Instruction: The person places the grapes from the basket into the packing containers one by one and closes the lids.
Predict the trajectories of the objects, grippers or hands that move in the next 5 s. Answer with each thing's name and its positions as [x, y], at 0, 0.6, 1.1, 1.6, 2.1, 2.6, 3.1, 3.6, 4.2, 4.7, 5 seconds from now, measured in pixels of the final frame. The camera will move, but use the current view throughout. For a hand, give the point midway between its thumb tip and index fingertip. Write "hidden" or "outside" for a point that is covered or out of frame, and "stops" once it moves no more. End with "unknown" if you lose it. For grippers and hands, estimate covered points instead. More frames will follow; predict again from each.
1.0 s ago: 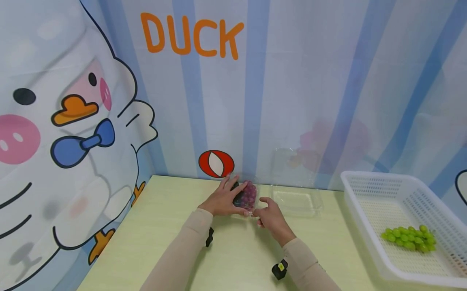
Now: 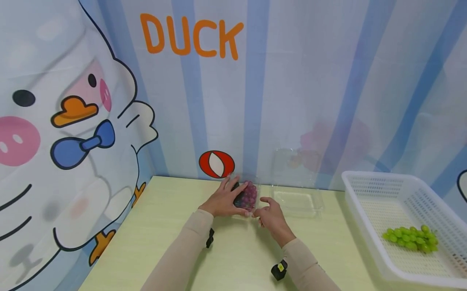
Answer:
right hand: [254, 200] [254, 200] [254, 200] [255, 199] [255, 199] [255, 199] [257, 200] [269, 202] [277, 199] [284, 197] [286, 197]

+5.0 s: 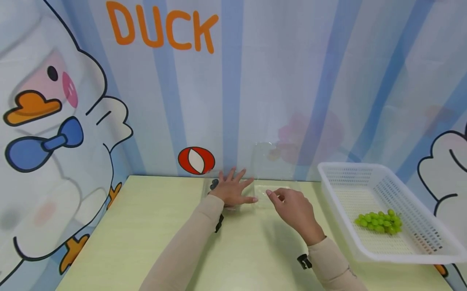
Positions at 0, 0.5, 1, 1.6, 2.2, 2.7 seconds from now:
right hand: [266, 191] [266, 192] [267, 192] [278, 188] [303, 194] [334, 194]

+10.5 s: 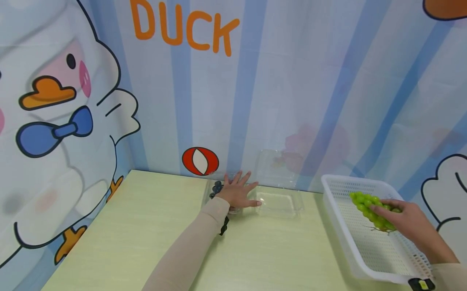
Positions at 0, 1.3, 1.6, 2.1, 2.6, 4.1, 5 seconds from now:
bunch of green grapes: [374, 211] [353, 197] [348, 195] [342, 193] [332, 192] [316, 192] [300, 192]
right hand: [366, 198] [344, 187] [338, 186] [331, 184] [322, 183] [306, 182] [292, 182]

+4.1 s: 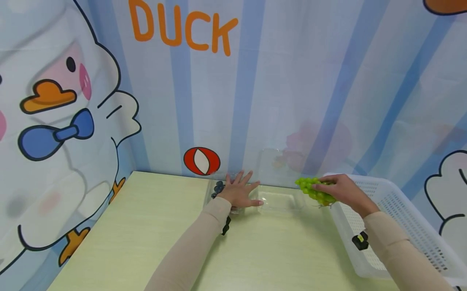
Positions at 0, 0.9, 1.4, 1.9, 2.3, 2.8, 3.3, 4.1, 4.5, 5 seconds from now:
bunch of green grapes: [317, 191] [301, 191] [294, 190] [287, 193] [284, 193] [280, 196] [277, 197] stops
right hand: [307, 181] [294, 181] [288, 181] [281, 183] [279, 185] [276, 188] [273, 191] stops

